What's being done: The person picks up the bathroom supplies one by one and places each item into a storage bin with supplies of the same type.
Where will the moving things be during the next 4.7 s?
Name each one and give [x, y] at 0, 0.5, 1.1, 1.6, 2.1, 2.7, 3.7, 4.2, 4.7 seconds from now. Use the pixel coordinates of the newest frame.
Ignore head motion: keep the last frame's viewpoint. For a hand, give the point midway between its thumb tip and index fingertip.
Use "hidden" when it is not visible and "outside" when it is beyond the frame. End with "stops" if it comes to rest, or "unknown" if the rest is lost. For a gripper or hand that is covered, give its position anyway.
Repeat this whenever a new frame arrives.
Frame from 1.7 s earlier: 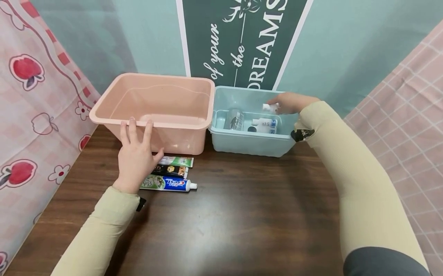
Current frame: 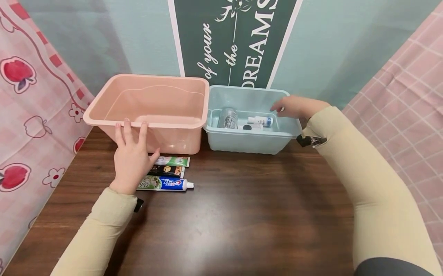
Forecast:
left hand: [153, 136] [153, 136] [151, 134] [147, 125] [147, 129] [150, 143] [170, 186] [166, 187] [158, 183]
right hand: [280, 113] [283, 120] [259, 135] [260, 136] [263, 141] [266, 144] stops

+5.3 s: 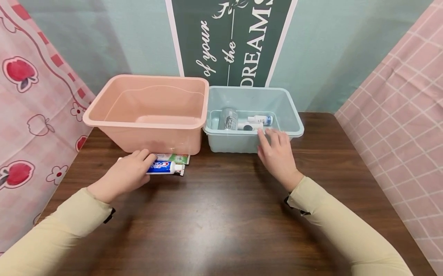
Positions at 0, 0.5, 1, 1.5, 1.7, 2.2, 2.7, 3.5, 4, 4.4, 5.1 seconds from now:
blue and white toothpaste tube: [152, 167] [145, 154] [142, 145] [137, 135] [137, 131] [134, 119] [138, 111] [148, 106] [154, 99] [157, 96] [159, 92]
left hand: [153, 168] [141, 154] [139, 144] [133, 134] [133, 128] [131, 117] [134, 111] [146, 104] [151, 98] [155, 96] [160, 92]

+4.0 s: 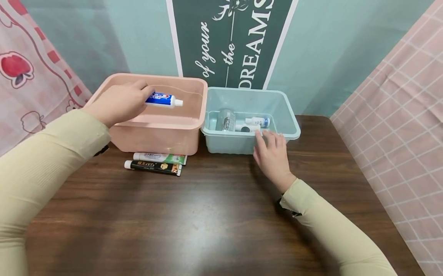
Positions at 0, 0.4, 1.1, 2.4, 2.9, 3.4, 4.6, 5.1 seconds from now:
blue and white toothpaste tube: [154, 98] [156, 94] [158, 88] [173, 72] [181, 76] [177, 113] stops
left hand: [150, 97] [153, 96] [159, 91] [169, 81] [175, 83] [178, 73] [171, 84] [172, 95]

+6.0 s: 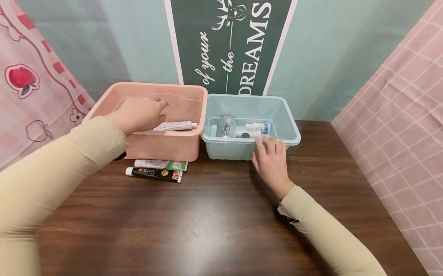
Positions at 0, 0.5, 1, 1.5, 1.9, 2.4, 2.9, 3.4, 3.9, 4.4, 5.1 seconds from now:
black toothpaste tube: [154, 173] [154, 173] [154, 173] [154, 173] [154, 173] [154, 173] [154, 173] [154, 173] [154, 173] [162, 174] [159, 181]
left hand: [166, 112] [165, 118] [165, 124] [160, 128] [156, 135] [156, 143] [161, 153] [161, 164] [162, 168] [158, 179] [157, 183]

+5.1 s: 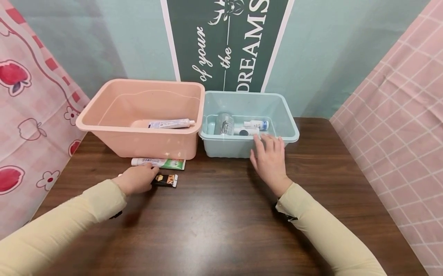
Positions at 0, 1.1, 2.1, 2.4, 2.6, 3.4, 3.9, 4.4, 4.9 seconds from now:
black toothpaste tube: [156, 179] [155, 163] [141, 156] [139, 153] [139, 151] [138, 141] [141, 127] [145, 119] [144, 117]
left hand: [154, 181] [147, 168] [135, 157] [134, 155] [131, 152] [133, 141] [131, 133] [132, 127] [135, 125]

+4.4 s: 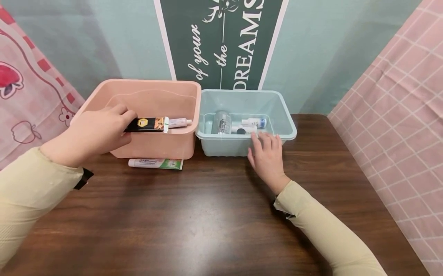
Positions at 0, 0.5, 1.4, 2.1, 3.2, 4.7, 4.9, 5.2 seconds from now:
black toothpaste tube: [136, 123] [137, 121] [150, 121] [151, 103] [165, 99] [172, 128] stops
left hand: [127, 128] [130, 126] [144, 124] [139, 105] [156, 100] unknown

